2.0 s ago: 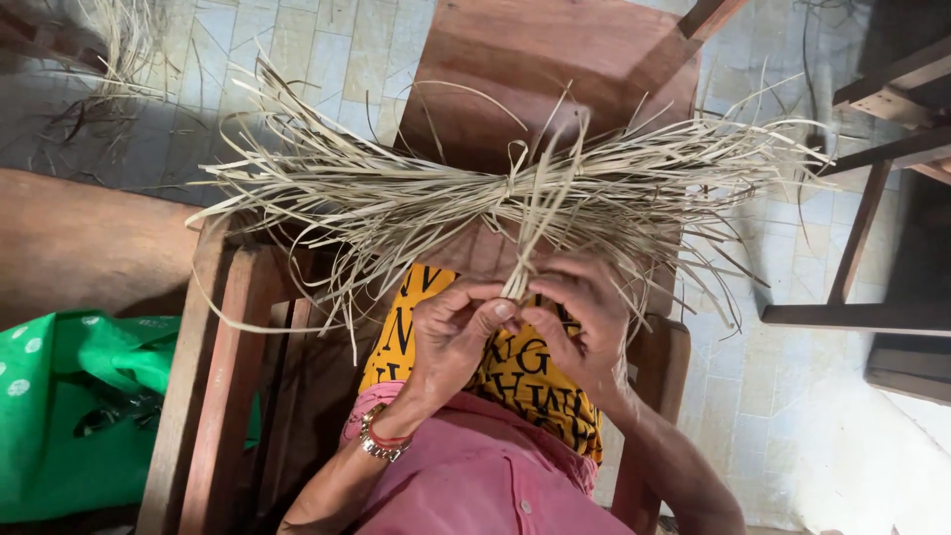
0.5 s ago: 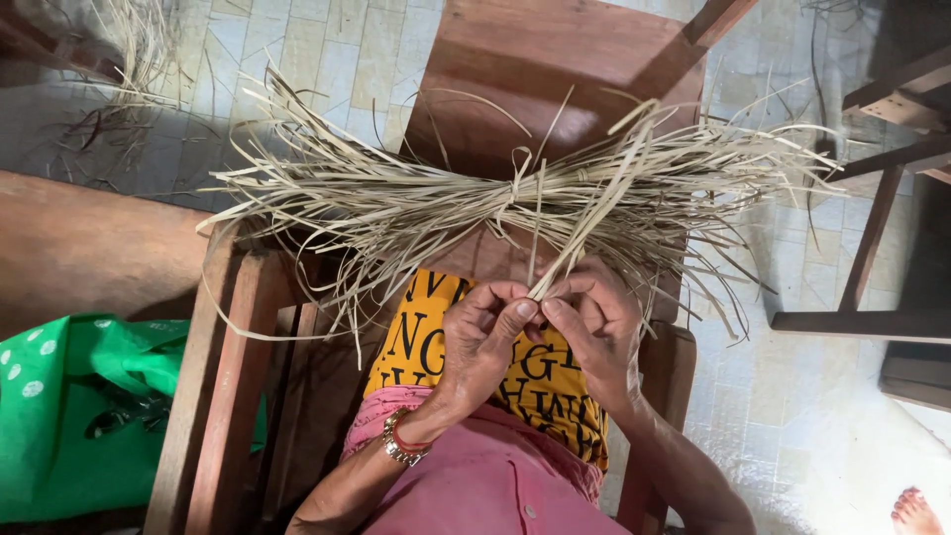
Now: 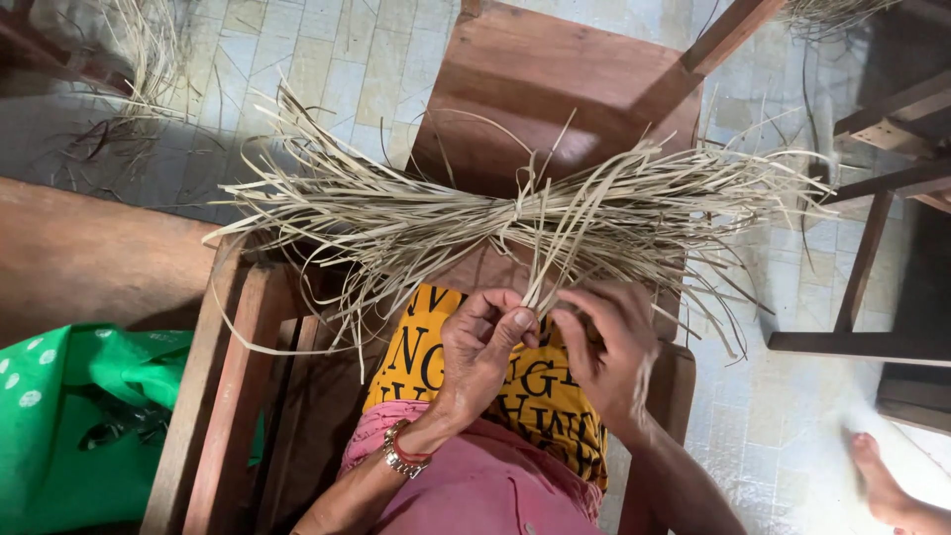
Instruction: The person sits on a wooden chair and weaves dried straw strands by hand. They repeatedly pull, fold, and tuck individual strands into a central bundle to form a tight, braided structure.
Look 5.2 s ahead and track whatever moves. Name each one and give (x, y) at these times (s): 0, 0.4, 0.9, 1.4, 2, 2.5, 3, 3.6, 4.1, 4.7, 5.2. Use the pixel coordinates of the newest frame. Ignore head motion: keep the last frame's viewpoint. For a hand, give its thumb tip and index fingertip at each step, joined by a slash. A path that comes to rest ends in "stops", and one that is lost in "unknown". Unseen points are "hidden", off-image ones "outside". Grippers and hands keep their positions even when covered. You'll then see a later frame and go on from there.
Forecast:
right hand: (561, 305)/(564, 293) (536, 314)/(545, 308) (543, 303)/(540, 306) (546, 307)/(545, 297) (547, 305)/(542, 299) (524, 298)/(531, 303) (528, 294)/(537, 305) (525, 299)/(539, 306) (535, 303)/(533, 289) (531, 313)/(524, 289) (549, 284)/(544, 275)

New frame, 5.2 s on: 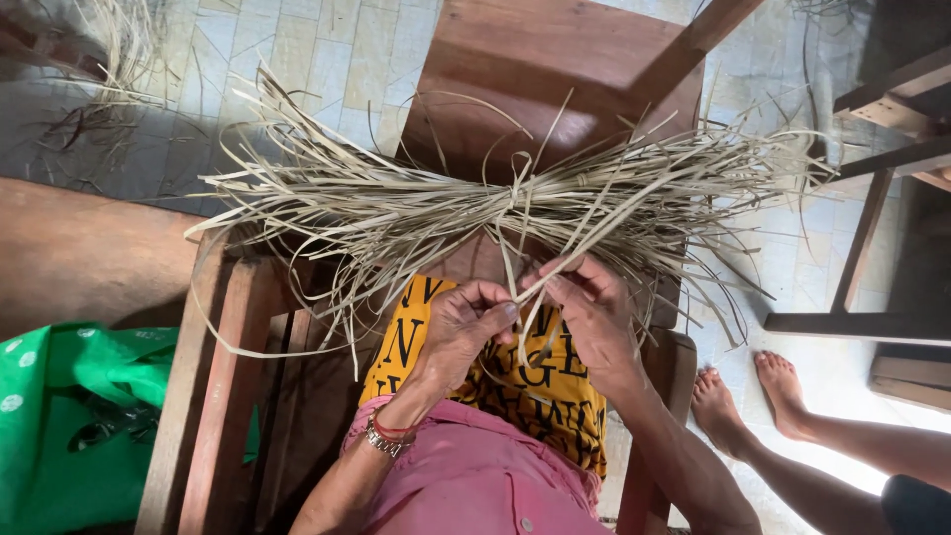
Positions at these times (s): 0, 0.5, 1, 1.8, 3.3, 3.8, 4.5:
left hand: (519, 310)/(515, 304) (503, 295)/(501, 294) (515, 296)/(511, 300) (519, 312)/(517, 309) (514, 312)/(508, 313) (521, 317)/(515, 318) (524, 316)/(518, 310)
right hand: (545, 278)/(540, 269) (541, 296)/(533, 291) (551, 289)/(542, 283) (546, 295)/(535, 300) (530, 311)/(526, 299) (524, 306)/(523, 297) (523, 295)/(524, 291)

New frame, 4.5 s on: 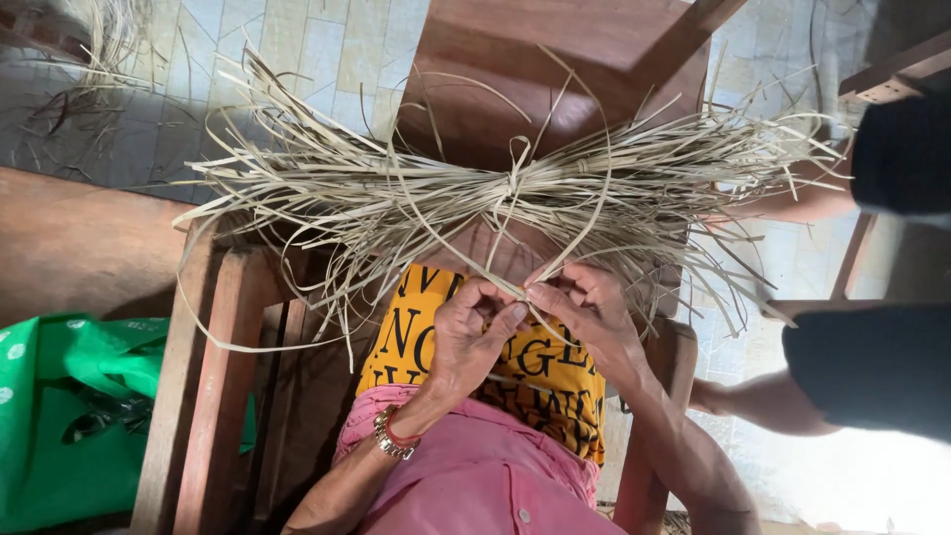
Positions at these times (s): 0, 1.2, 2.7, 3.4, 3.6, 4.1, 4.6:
left hand: (524, 307)/(517, 301) (519, 302)/(523, 285) (516, 297)/(517, 284) (527, 301)/(527, 287) (527, 301)/(527, 291) (517, 299)/(518, 289) (506, 288)/(503, 281)
right hand: (522, 287)/(523, 282) (532, 290)/(523, 273) (524, 292)/(518, 282) (528, 285)/(525, 275) (535, 283)/(535, 261) (540, 286)/(537, 259) (545, 300)/(529, 287)

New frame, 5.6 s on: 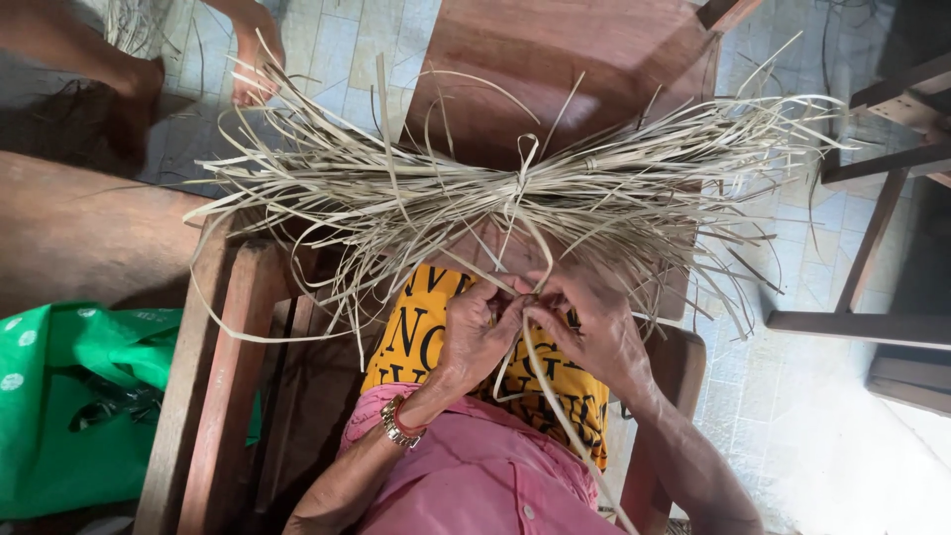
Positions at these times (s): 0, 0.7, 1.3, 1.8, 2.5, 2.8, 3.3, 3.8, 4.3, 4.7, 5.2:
small bunch of dried straw strands: (529, 300) (527, 294) (528, 304) (527, 306) (522, 304) (529, 302) (542, 305) (537, 313) (571, 301) (586, 314) (578, 323)
left hand: (529, 299)/(530, 290) (507, 291)/(520, 295) (515, 289)/(529, 296) (525, 308)/(524, 289) (525, 300)/(521, 284) (519, 298)/(524, 285) (521, 310)/(537, 293) (530, 311)/(534, 304) (548, 318)/(522, 260) (616, 344)/(600, 271) (578, 353)/(591, 354)
right hand: (531, 305)/(532, 279) (523, 319)/(522, 283) (527, 316)/(524, 280) (525, 322)/(518, 282) (513, 319)/(507, 275) (517, 315)/(510, 276) (541, 301)/(550, 266) (524, 282)/(531, 264) (549, 300)/(538, 295) (548, 305)/(538, 294) (579, 281)/(561, 278)

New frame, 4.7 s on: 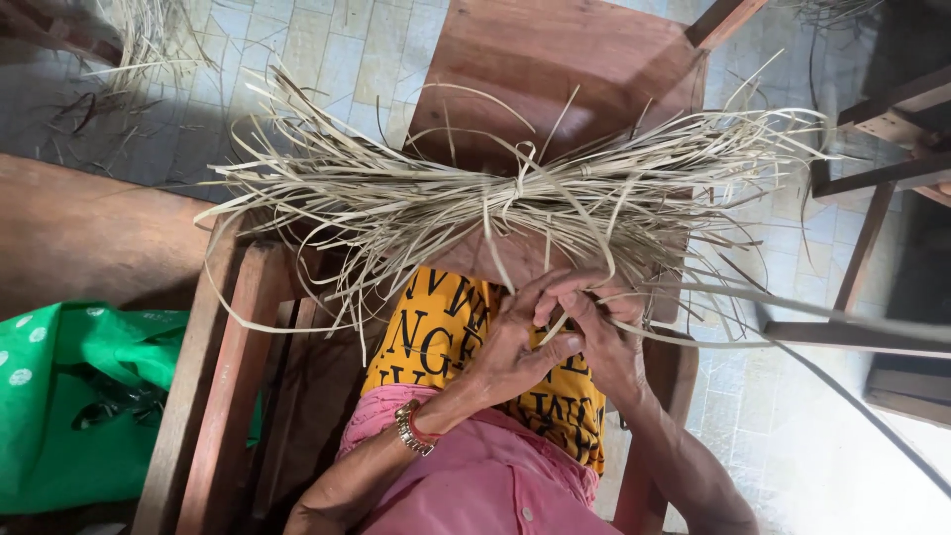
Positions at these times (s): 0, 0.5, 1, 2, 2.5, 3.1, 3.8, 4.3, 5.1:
small bunch of dried straw strands: (580, 305) (573, 317) (572, 333) (576, 331) (575, 330) (567, 331) (526, 339) (534, 338) (546, 325)
left hand: (607, 331)/(593, 265) (572, 345)/(586, 348) (558, 350)/(550, 377) (549, 351)/(529, 378) (534, 359)/(517, 391) (487, 370)/(482, 399) (424, 376)/(414, 396) (428, 379)/(414, 395) (437, 323)/(429, 330)
right hand: (544, 297)/(534, 287) (573, 276)/(557, 274) (628, 247)/(607, 272) (635, 244)/(625, 271) (640, 243)/(628, 271) (648, 240)/(635, 266) (646, 245)/(628, 273) (646, 247)/(627, 271) (681, 272)/(652, 290)

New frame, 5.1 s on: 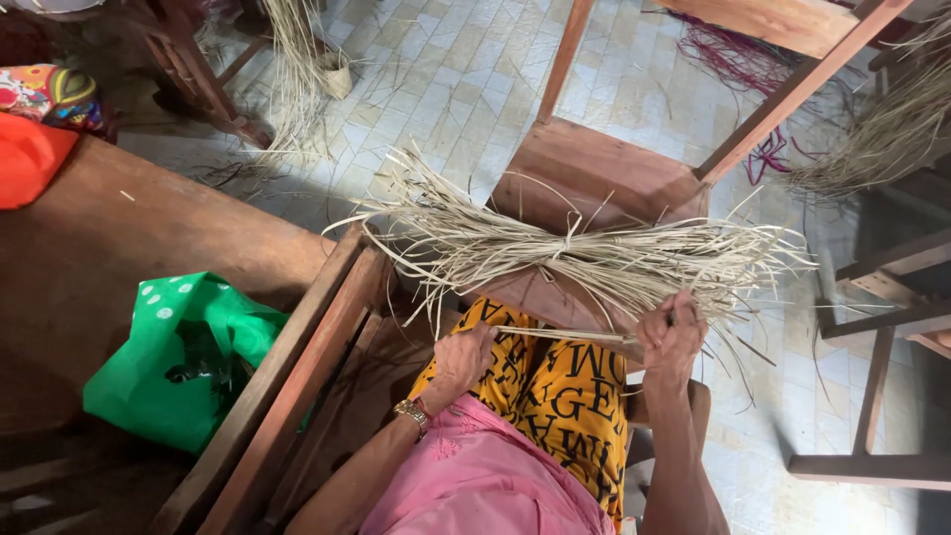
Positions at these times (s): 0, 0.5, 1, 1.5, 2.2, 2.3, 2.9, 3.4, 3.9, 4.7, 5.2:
small bunch of dried straw strands: (582, 336) (591, 332) (590, 329) (588, 330) (604, 345) (603, 358) (635, 396) (648, 410) (639, 399) (620, 371) (627, 355)
left hand: (491, 333)/(482, 341) (497, 330)/(485, 340) (498, 328)/(484, 342) (496, 328)/(483, 341) (618, 368)/(603, 327) (607, 371)/(596, 362) (601, 400)/(598, 400) (601, 405)/(609, 398) (596, 397)/(596, 415) (578, 381)/(588, 381) (544, 372)/(552, 372)
right hand: (689, 294)/(668, 306) (693, 291)/(674, 304) (687, 286)/(669, 299) (685, 286)/(666, 299) (673, 294)/(645, 310) (671, 303)/(645, 320) (757, 379)/(719, 401) (776, 403)/(726, 432) (683, 376)/(657, 384) (714, 331)/(685, 344) (732, 309)/(701, 321)

